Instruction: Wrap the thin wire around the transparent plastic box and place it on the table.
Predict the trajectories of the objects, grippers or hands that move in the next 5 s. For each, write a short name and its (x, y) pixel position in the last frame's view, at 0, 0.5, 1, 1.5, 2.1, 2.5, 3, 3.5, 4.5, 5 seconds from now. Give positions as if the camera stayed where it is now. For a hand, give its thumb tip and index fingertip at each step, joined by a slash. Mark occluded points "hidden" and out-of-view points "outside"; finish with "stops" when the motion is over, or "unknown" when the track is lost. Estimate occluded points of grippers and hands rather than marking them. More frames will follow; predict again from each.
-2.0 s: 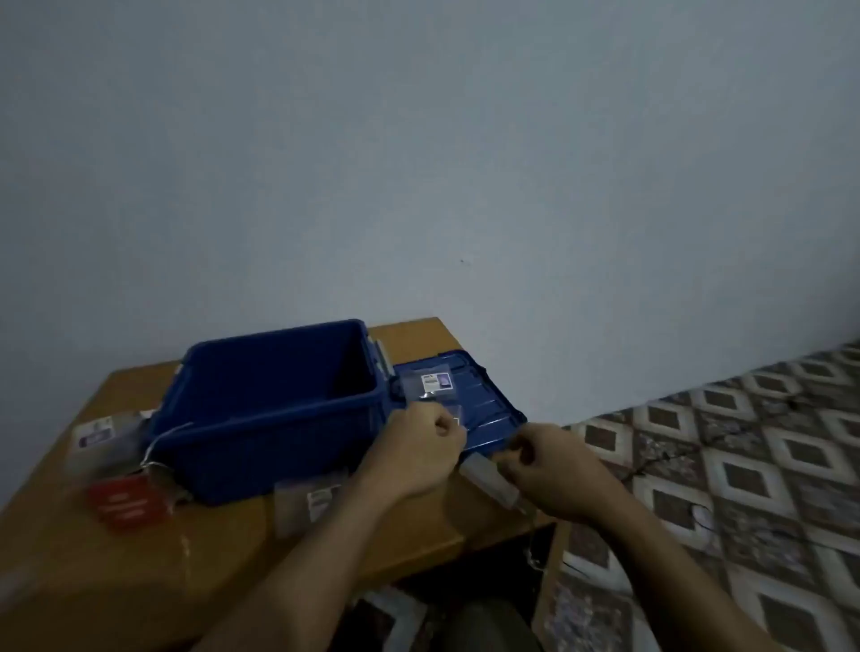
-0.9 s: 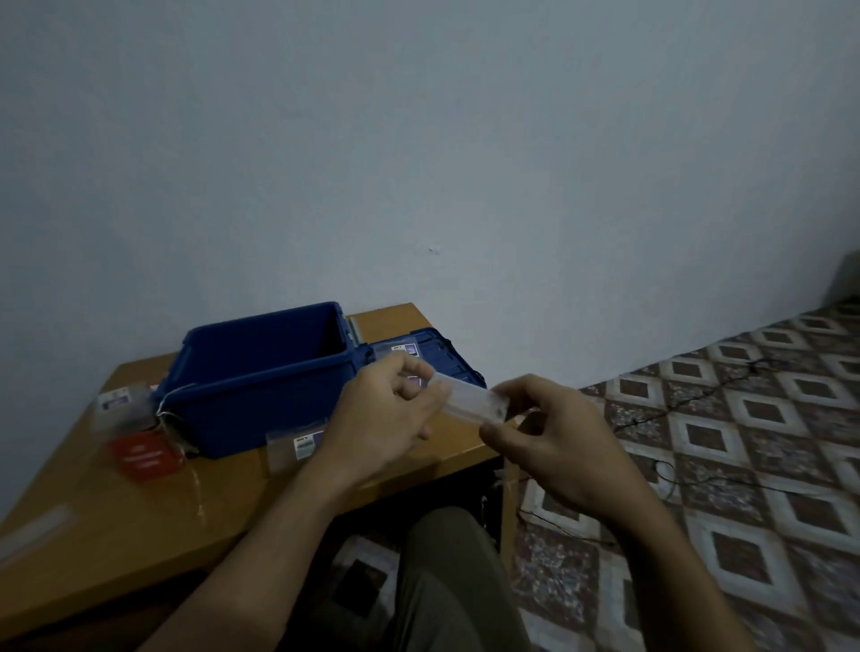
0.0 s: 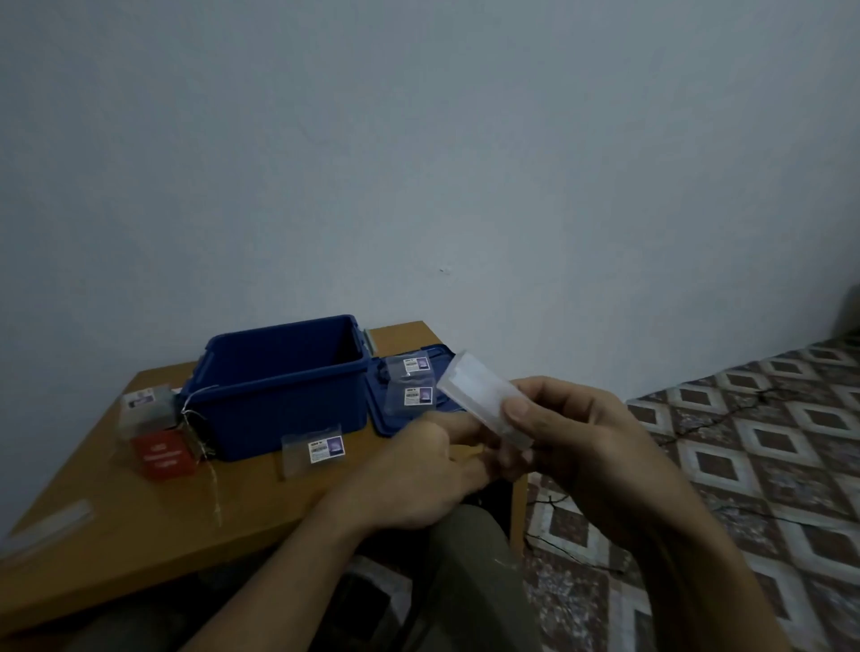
small transparent plastic box: (484, 397) (493, 436) (497, 425) (496, 393) (486, 391) (494, 383) (499, 382) (484, 480) (510, 375) (506, 370)
thin pale wire: (527, 477) (422, 517) (412, 536) (491, 409) (495, 416) (502, 414) (504, 420) (507, 455) (512, 401) (510, 396)
left hand: (516, 453)/(523, 445) (484, 400)/(462, 425) (490, 379)/(491, 414) (481, 374)/(503, 427) (491, 420)/(500, 416) (490, 420)/(501, 415) (492, 434)/(490, 464) (521, 412)/(484, 449) (495, 399)/(506, 406) (486, 402)/(501, 384)
right hand: (506, 408)/(485, 413) (513, 433)/(496, 422) (509, 423)/(501, 403) (517, 397)/(508, 387) (510, 396)/(497, 402) (520, 392)/(498, 400) (521, 388)/(501, 398) (510, 476)/(513, 462) (526, 383)/(525, 361) (525, 381)/(520, 360)

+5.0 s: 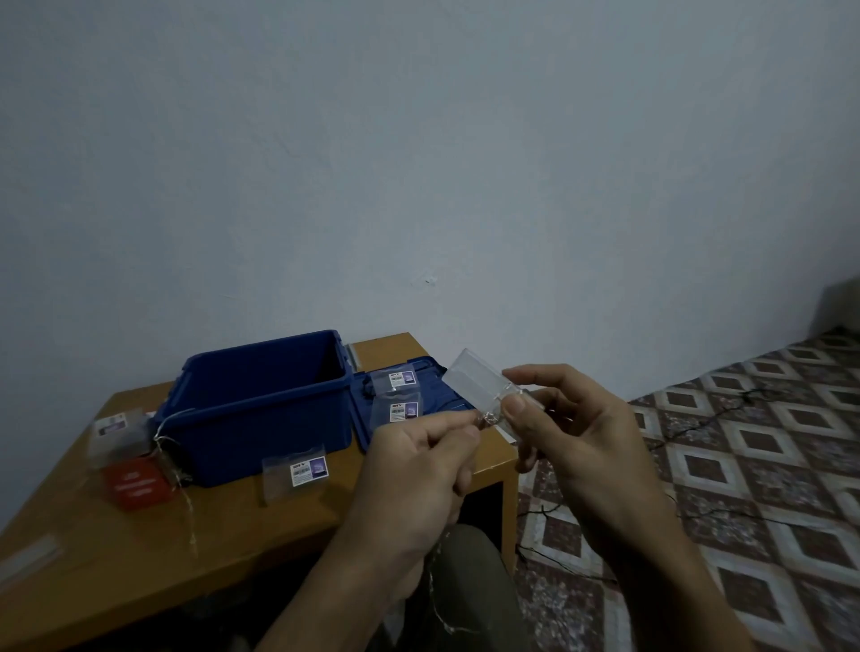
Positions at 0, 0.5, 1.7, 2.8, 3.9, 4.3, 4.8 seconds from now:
small transparent plastic box: (486, 390) (494, 385) (498, 481) (486, 394) (506, 380) (510, 430) (499, 436)
thin pale wire: (492, 415) (499, 411) (514, 478) (494, 413) (509, 404) (534, 441) (501, 437)
left hand: (468, 422)/(483, 404) (480, 426)/(492, 410) (511, 405)/(495, 455) (467, 413)/(490, 402) (483, 429)/(496, 462) (503, 432)/(486, 472) (490, 391)/(495, 420)
right hand: (506, 401)/(500, 379) (521, 400)/(506, 382) (522, 471)/(508, 461) (510, 408)/(497, 379) (527, 391)/(518, 376) (553, 441)/(517, 424) (510, 428)/(499, 415)

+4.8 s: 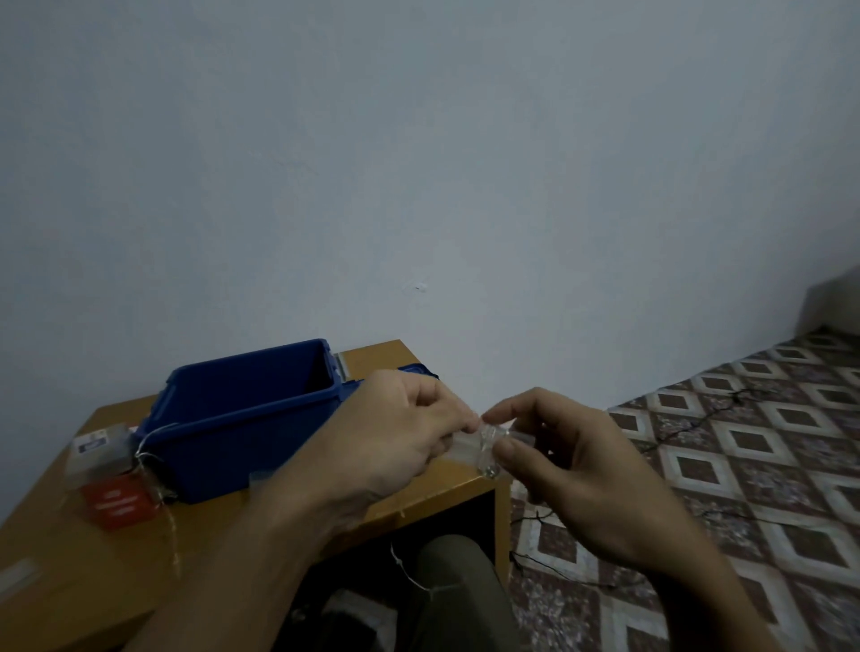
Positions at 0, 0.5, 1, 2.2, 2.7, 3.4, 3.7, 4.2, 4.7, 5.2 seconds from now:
small transparent plastic box: (485, 448) (472, 402) (461, 396) (466, 418) (444, 501) (467, 431) (457, 420) (446, 422) (447, 422) (451, 417)
thin pale wire: (486, 449) (480, 414) (468, 414) (481, 431) (465, 501) (463, 437) (456, 425) (453, 429) (459, 433) (462, 429)
left hand: (475, 402)/(480, 432) (460, 402)/(468, 427) (441, 407)/(461, 396) (442, 432)/(451, 464) (453, 393)/(421, 444) (449, 418)/(453, 442) (444, 424)/(445, 445) (432, 423)/(432, 443) (419, 428)/(440, 422) (423, 426)/(449, 421)
right hand: (496, 439)/(485, 427) (489, 412)/(483, 393) (486, 414)/(474, 376) (506, 430)/(471, 409) (471, 481)/(448, 470) (465, 444)/(464, 410) (466, 439)/(458, 387) (466, 432)/(454, 387) (473, 437)/(454, 394) (480, 428)/(458, 400)

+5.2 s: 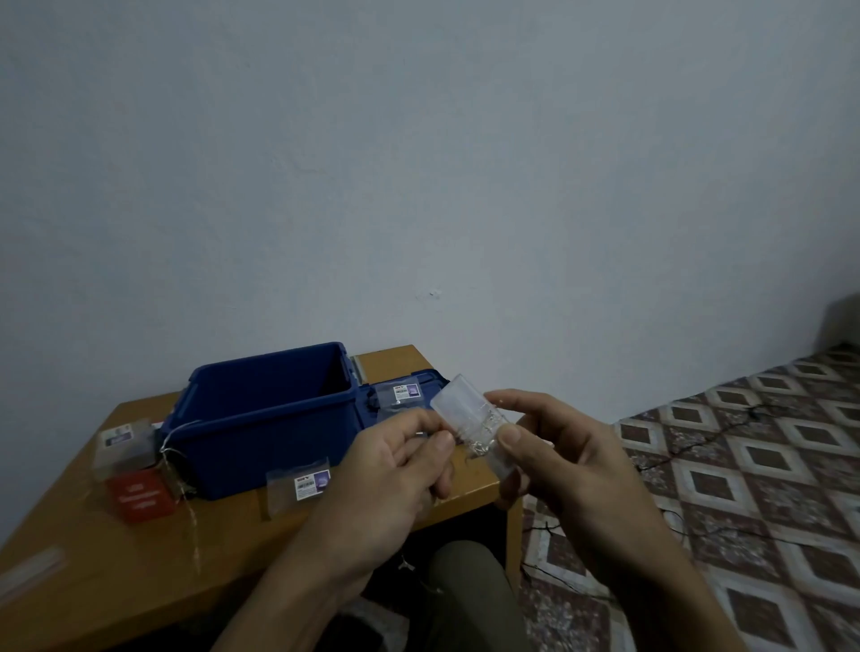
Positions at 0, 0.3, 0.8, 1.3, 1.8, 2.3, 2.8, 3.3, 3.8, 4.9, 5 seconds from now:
small transparent plastic box: (474, 422) (481, 422) (469, 492) (446, 516) (463, 434) (458, 428) (466, 432) (470, 428) (464, 507) (458, 441) (454, 439)
thin pale wire: (484, 434) (489, 434) (490, 500) (459, 516) (465, 444) (464, 440) (474, 440) (478, 440) (483, 512) (463, 450) (463, 449)
left hand: (446, 430)/(471, 426) (445, 435)/(462, 440) (449, 450)/(449, 493) (472, 434)/(441, 472) (436, 418)/(445, 410) (439, 419)/(455, 446) (436, 425)/(453, 449) (433, 428)/(458, 424) (423, 455)/(421, 484) (418, 432)/(415, 400) (422, 442)/(440, 426)
right hand: (504, 433)/(482, 405) (512, 431)/(484, 400) (496, 488)/(457, 462) (465, 521)/(450, 496) (477, 452)/(466, 409) (485, 446)/(469, 399) (493, 447)/(479, 415) (495, 436)/(481, 406) (495, 504)/(461, 472) (479, 451)/(465, 425) (481, 447)/(465, 422)

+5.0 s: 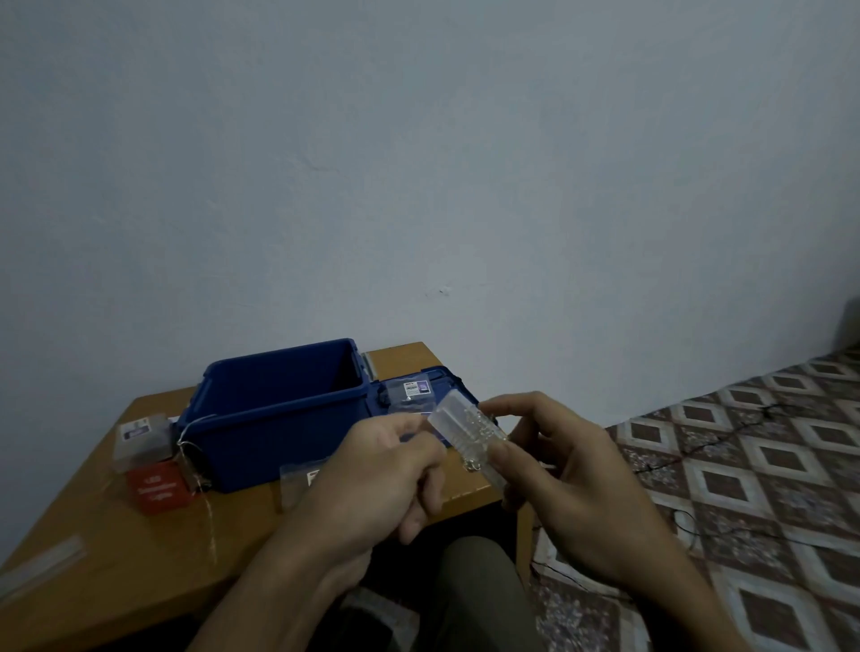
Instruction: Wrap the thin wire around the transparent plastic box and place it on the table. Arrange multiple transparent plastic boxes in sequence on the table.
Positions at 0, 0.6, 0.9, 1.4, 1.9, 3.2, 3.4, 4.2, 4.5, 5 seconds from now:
small transparent plastic box: (469, 434) (475, 433) (476, 433) (479, 438) (429, 455) (340, 478) (338, 477) (339, 434) (305, 440) (301, 449)
thin pale wire: (477, 444) (483, 438) (483, 437) (484, 444) (435, 464) hidden hidden (343, 441) (306, 449) (300, 463)
left hand: (436, 436)/(454, 421) (446, 433)/(466, 415) (448, 424)/(453, 431) (448, 435)/(472, 421) (426, 428)/(439, 428) (285, 464)/(273, 456) (286, 469)/(273, 455) (291, 492)/(293, 454) (290, 488)/(288, 449) (287, 488)/(278, 449)
right hand: (495, 442)/(480, 417) (501, 443)/(485, 405) (508, 445)/(481, 406) (500, 457)/(443, 421) (468, 423)/(431, 438) (331, 453)/(337, 472) (329, 452)/(334, 472) (339, 422)/(336, 430) (307, 431)/(303, 430) (302, 446)/(301, 440)

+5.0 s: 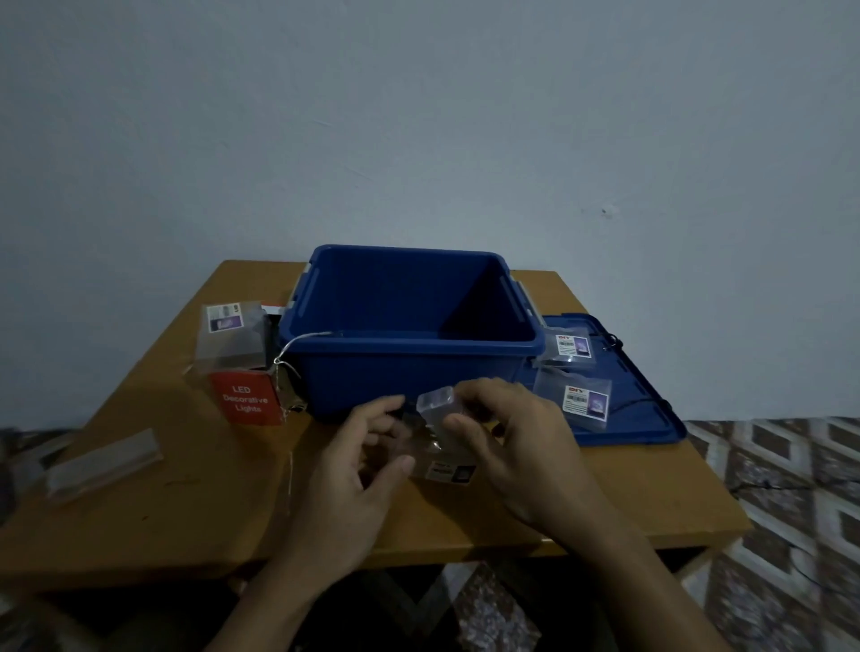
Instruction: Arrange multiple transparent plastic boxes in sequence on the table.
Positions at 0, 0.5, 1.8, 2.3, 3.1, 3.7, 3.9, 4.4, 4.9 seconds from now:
small transparent plastic box: (443, 417) (423, 430) (446, 451) (438, 458) (436, 461) (435, 460) (434, 461) (432, 457) (441, 423)
thin pale wire: (441, 438) hidden (452, 444) (450, 449) (445, 456) (442, 457) (442, 456) (445, 456) (448, 417)
clear plastic pouch with label: (439, 458) (436, 459) (446, 453) (439, 454) (436, 464) (434, 466) (435, 466) (434, 462) (442, 427)
left hand: (410, 457)/(406, 402) (405, 458)/(402, 410) (413, 455)/(430, 451) (411, 431)/(396, 408) (393, 436)/(411, 425) (407, 441)/(418, 436) (413, 428)/(424, 433) (398, 425)/(417, 424) (404, 402)/(403, 440)
right hand: (448, 416)/(444, 402) (427, 415)/(424, 402) (485, 445)/(486, 436) (480, 437)/(475, 443) (478, 442)/(467, 437) (463, 446)/(460, 436) (462, 442)/(453, 444) (471, 443)/(467, 449) (476, 398)/(476, 422)

